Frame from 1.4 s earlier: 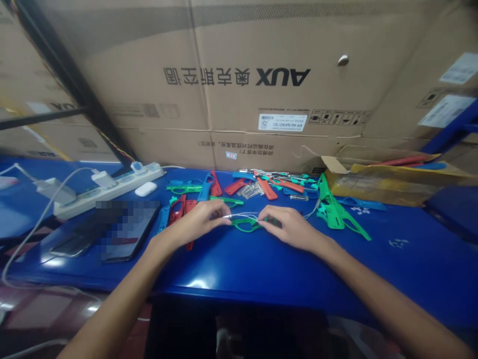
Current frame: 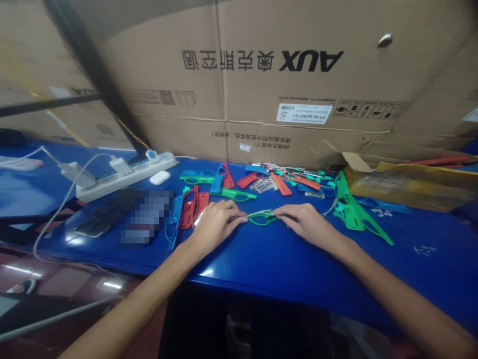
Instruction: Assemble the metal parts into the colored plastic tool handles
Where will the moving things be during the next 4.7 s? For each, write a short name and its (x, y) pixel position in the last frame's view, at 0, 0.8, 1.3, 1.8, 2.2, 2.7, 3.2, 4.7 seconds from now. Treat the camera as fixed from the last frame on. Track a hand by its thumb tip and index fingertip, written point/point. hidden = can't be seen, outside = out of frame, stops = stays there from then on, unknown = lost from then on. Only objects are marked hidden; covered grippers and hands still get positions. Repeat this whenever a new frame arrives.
green plastic handle shell: (267, 216) (266, 218) (266, 219) (268, 218) (280, 217) (287, 218) (286, 213) (284, 211)
metal tube with white wires: (243, 216) (243, 216) (244, 216) (244, 216) (253, 216) (258, 213) (263, 209) (247, 205)
left hand: (247, 220)/(247, 218) (246, 220)/(247, 220) (246, 221)/(247, 220) (246, 221)/(246, 219) (254, 220)/(250, 219) (261, 215)/(263, 215) (263, 212)/(263, 214) (133, 231)/(149, 225)
right hand: (277, 217)/(269, 218) (276, 216)/(271, 219) (279, 219)/(269, 220) (283, 226)/(269, 223) (294, 211)/(285, 210) (291, 219)/(287, 205) (293, 217)/(290, 213) (293, 215)/(289, 212)

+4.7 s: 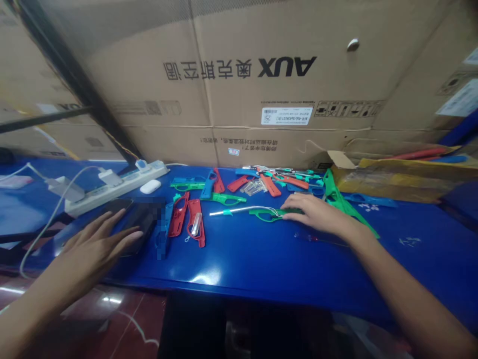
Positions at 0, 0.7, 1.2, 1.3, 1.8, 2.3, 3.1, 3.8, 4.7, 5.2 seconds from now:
green plastic handle shell: (274, 213) (273, 216) (274, 216) (274, 216) (272, 216) (272, 218) stops
metal tube with white wires: (238, 209) (241, 209) (250, 212) (251, 213) (250, 213) (251, 214) (255, 215) (257, 216) hidden hidden
left hand: (124, 243)/(140, 236) (249, 207)/(249, 203) (248, 214)/(249, 216) (248, 213)/(250, 216) (249, 212)/(250, 216) (251, 214)/(251, 217) (253, 215)/(264, 215) (253, 216)/(264, 215) (254, 218)/(266, 217) (254, 219)/(270, 215)
right hand: (283, 217)/(280, 214) (280, 220)/(279, 216) (280, 219)/(278, 216) (280, 219)/(278, 216) (277, 216)/(273, 212) (274, 208)/(273, 211) (270, 209)/(269, 210) (275, 217)/(273, 221) (272, 230)/(279, 226) (274, 228)/(278, 221)

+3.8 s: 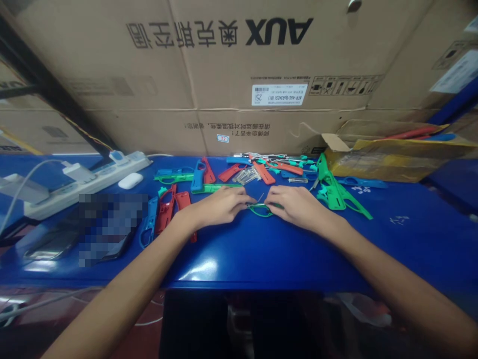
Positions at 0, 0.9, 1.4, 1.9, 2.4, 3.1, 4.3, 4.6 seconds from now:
left hand: (247, 206)/(258, 204) (248, 207)/(260, 205) (247, 208)/(264, 204) (250, 210)/(264, 204) (250, 211)/(264, 205) (251, 212)/(265, 207) (245, 211)/(248, 208) (244, 210)/(244, 212)
right hand: (269, 205)/(267, 209) (266, 219)/(273, 214) (268, 216)/(272, 209) (268, 220)/(276, 211) (273, 203)/(268, 200) (275, 202)/(270, 207) (261, 215)/(252, 208) (257, 218)/(249, 211)

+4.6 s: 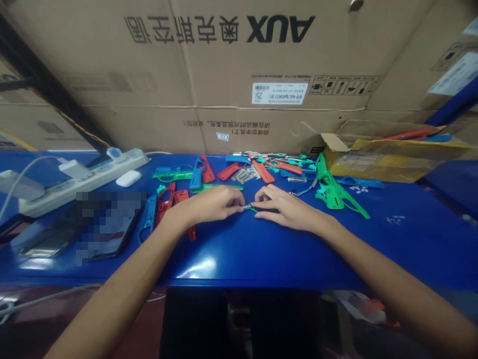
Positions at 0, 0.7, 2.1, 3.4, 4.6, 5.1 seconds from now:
green plastic handle shell: (267, 208) (275, 207) (278, 208) (278, 208) (271, 211) (272, 211)
left hand: (243, 209)/(243, 211) (244, 208)/(241, 211) (224, 153)/(224, 152) (270, 167)/(266, 166) (260, 199)/(257, 198) (261, 206)/(259, 208)
right hand: (256, 217)/(248, 210) (248, 222)/(255, 209) (286, 172)/(277, 167) (288, 176)/(282, 175) (268, 207)/(264, 204) (274, 210)/(280, 210)

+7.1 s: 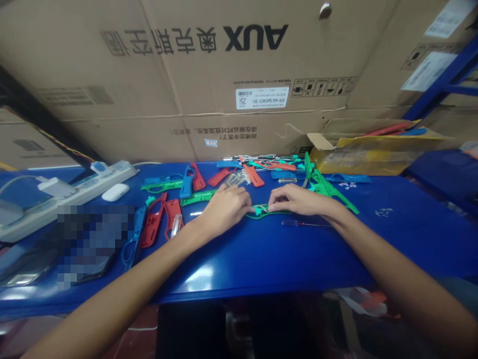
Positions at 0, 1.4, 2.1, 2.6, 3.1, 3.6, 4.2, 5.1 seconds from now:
left hand: (254, 208)/(247, 208) (257, 207)/(250, 207) (257, 208)/(250, 207) (258, 207)/(251, 208) (256, 207)/(252, 208) stops

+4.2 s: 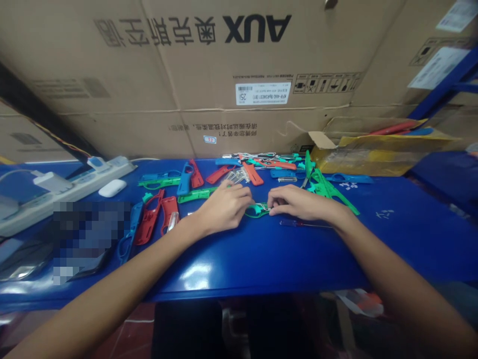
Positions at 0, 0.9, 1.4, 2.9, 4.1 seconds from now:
right hand: (267, 212)/(273, 213) (267, 209)/(273, 213) (268, 209)/(268, 210) (271, 214)/(274, 219) (267, 208)/(257, 207)

